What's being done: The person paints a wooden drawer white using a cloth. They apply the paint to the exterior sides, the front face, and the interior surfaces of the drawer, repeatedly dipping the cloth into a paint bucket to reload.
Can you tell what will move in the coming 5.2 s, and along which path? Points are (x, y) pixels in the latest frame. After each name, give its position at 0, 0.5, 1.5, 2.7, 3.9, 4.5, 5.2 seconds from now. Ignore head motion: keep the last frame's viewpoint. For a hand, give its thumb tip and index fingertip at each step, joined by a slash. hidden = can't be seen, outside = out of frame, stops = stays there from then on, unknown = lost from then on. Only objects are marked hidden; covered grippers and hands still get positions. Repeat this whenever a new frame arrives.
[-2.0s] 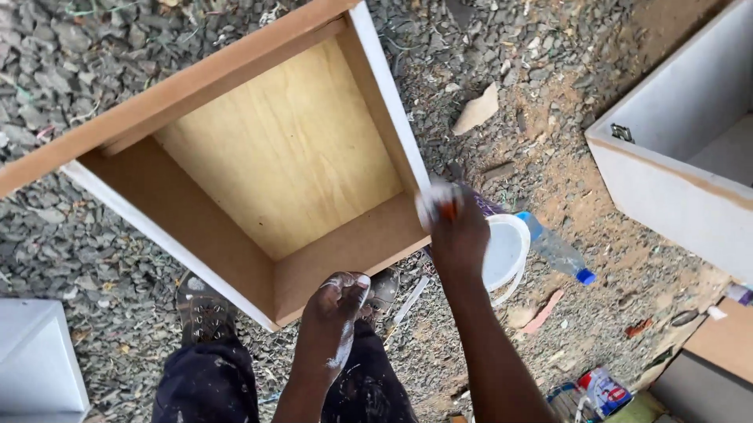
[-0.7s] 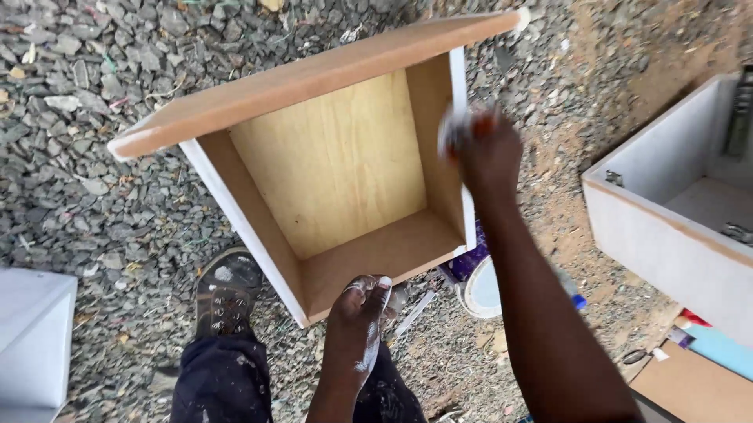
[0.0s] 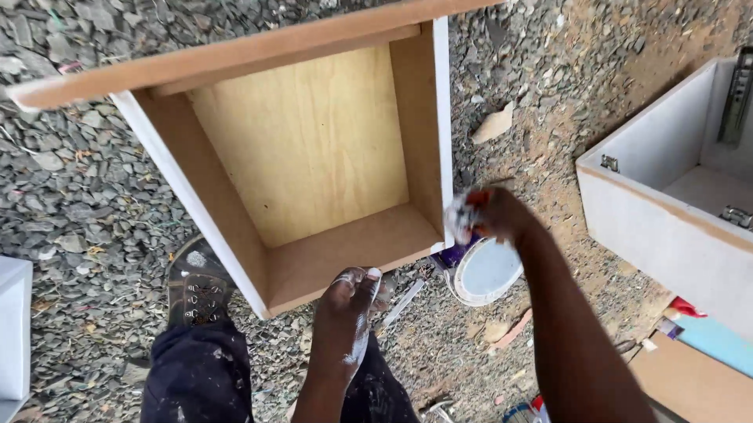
orange paint-soaked cloth pad: (466, 213) (463, 156) (451, 248) (427, 257) (337, 287) (260, 321) (208, 258)
left hand: (372, 280)/(381, 283) (383, 291)/(390, 291) (357, 297)/(368, 312) (232, 284)/(241, 278) (187, 293)/(201, 287) (136, 304)/(153, 292) (58, 328)/(84, 311)
right hand: (467, 215)/(462, 208) (455, 155)/(466, 148) (455, 254)/(459, 249) (411, 270)/(416, 257) (337, 286)/(346, 279) (258, 324)/(262, 310) (209, 254)/(211, 243)

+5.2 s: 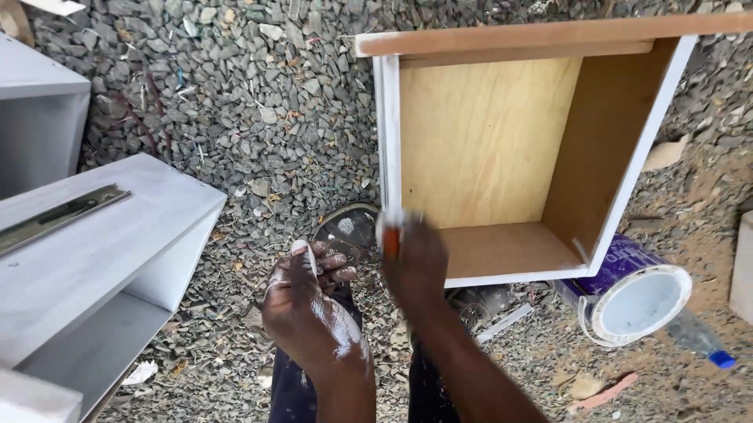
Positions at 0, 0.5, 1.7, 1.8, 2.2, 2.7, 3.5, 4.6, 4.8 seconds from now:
orange paint-soaked cloth pad: (391, 234) (398, 266) (383, 178) (365, 178) (274, 207) (245, 195) (238, 195) (239, 182) (237, 176)
left hand: (298, 258)/(307, 251) (253, 252)/(269, 242) (381, 208)/(421, 197) (368, 210)/(404, 193) (271, 219)/(286, 204) (238, 212)/(264, 194) (228, 211)/(258, 188) (234, 201)/(258, 176) (226, 194)/(256, 170)
right hand: (392, 231)/(397, 221) (408, 280)/(399, 254) (399, 205)/(401, 180) (376, 223)/(381, 186) (310, 87)/(305, 0) (367, 61)/(375, 29) (347, 48)/outside outside (376, 12)/outside

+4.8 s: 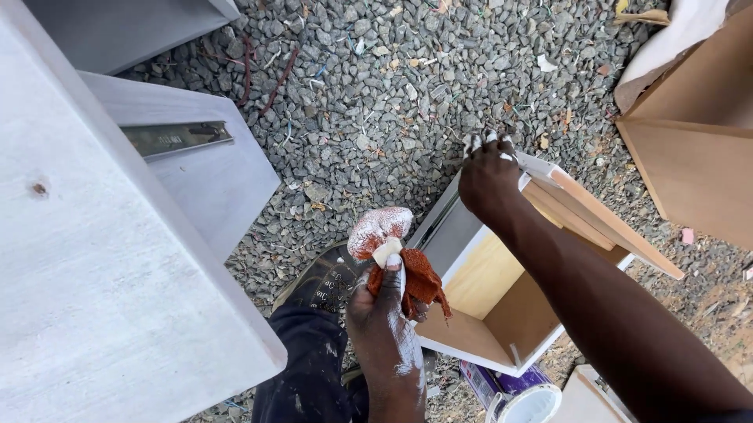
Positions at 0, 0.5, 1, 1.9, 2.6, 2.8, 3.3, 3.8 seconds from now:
orange paint-soaked cloth pad: (393, 254) (398, 258) (497, 266) (587, 214) (542, 205) (458, 292) (446, 316) (491, 415)
left hand: (391, 267)/(399, 253) (398, 272)/(409, 267) (482, 305)/(482, 319) (459, 275)/(464, 286) (440, 297)/(444, 304) (430, 295)/(435, 307) (394, 303)/(396, 301) (462, 365)/(458, 365)
right hand: (464, 173)/(476, 169) (437, 206)/(454, 219) (507, 277)/(479, 247) (593, 206)/(605, 211) (542, 200)/(540, 203) (467, 289)/(469, 290) (439, 315)/(445, 310) (495, 421)/(500, 401)

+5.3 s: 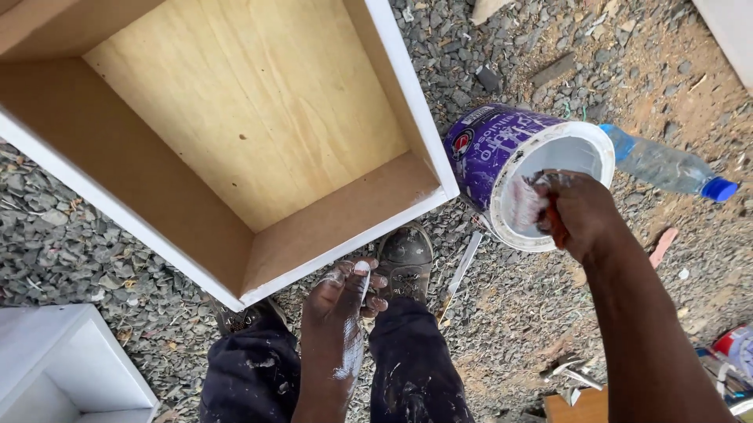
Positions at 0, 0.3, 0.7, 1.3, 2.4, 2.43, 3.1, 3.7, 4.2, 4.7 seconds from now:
orange paint-soaked cloth pad: (533, 208) (564, 203) (531, 166) (545, 201) (558, 226) (560, 226) (183, 100) outside outside hidden
left hand: (360, 275)/(375, 270) (353, 277)/(368, 266) (358, 277)/(375, 267) (358, 270)/(377, 260) (269, 283)/(290, 271) (260, 283)/(282, 272) outside outside outside outside
right hand: (548, 181)/(533, 179) (583, 182)/(577, 174) (526, 165)/(530, 160) (573, 176)/(558, 174) (566, 198)/(549, 207) (568, 200)/(549, 202) (172, 101)/(187, 77) outside outside (109, 150)/(133, 144)

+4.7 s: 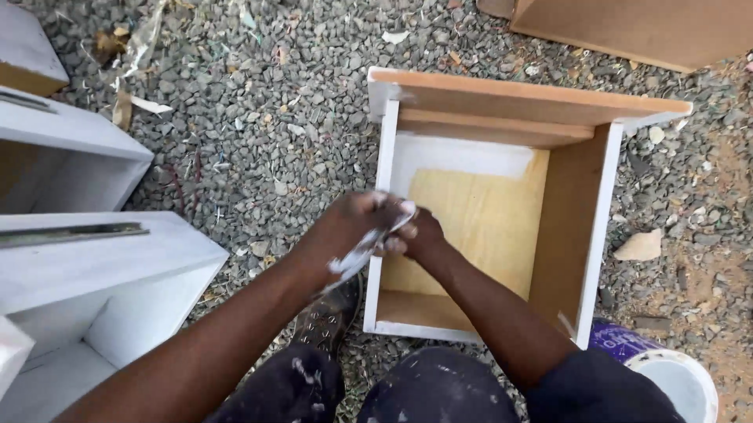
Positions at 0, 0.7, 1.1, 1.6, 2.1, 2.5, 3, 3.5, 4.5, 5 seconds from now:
orange paint-soaked cloth pad: hidden hidden (491, 294) (603, 337) outside (647, 411) outside (635, 410) (552, 279) (519, 228)
left hand: (404, 218)/(408, 219) (451, 275)/(451, 279) (457, 272)/(458, 276) (527, 316)/(516, 319) (629, 405)/(604, 374) (617, 407)/(598, 380) (580, 391)/(571, 369) (511, 302)/(495, 298) (427, 290)/(434, 284) (425, 299)/(432, 296)
right hand: (394, 223)/(397, 225) (541, 160)/(551, 161) (496, 295)/(500, 293) (618, 331)/(609, 316) outside outside/(656, 411) outside/(650, 413) (653, 397)/(633, 376) (499, 306)/(508, 304) (523, 230)/(522, 238)

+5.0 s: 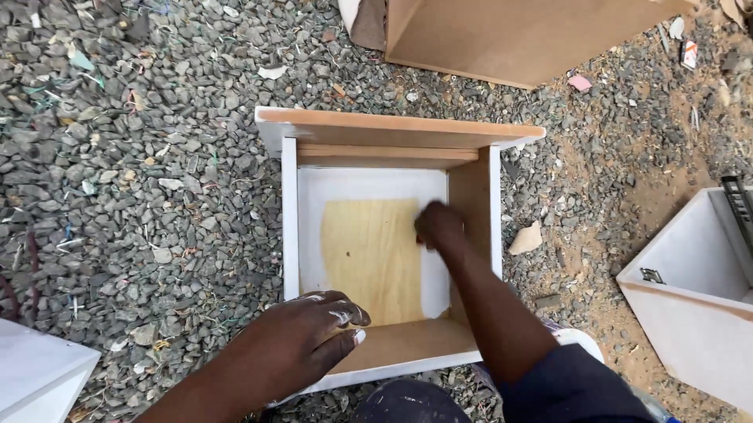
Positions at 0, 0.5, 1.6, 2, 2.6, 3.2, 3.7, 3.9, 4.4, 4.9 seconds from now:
orange paint-soaked cloth pad: (420, 235) (381, 302) (579, 368) (552, 356) (566, 401) (342, 301) (321, 233) (314, 285) (406, 184) hidden
left hand: (348, 338)/(354, 330) (322, 283)/(320, 281) (481, 382)/(470, 373) (474, 383)/(467, 373) (441, 328)/(427, 330) (307, 254)/(301, 261) (274, 288)/(285, 286) (287, 300)/(294, 298) (251, 317)/(260, 309) (315, 309)/(323, 303)
right hand: (424, 236)/(424, 244) (394, 300)/(378, 291) (585, 385)/(587, 369) (558, 363)/(551, 364) (585, 379)/(561, 379) (352, 315)/(347, 310) (328, 248)/(327, 247) (329, 291)/(318, 288) (399, 184)/(407, 195) (334, 334)/(342, 330)

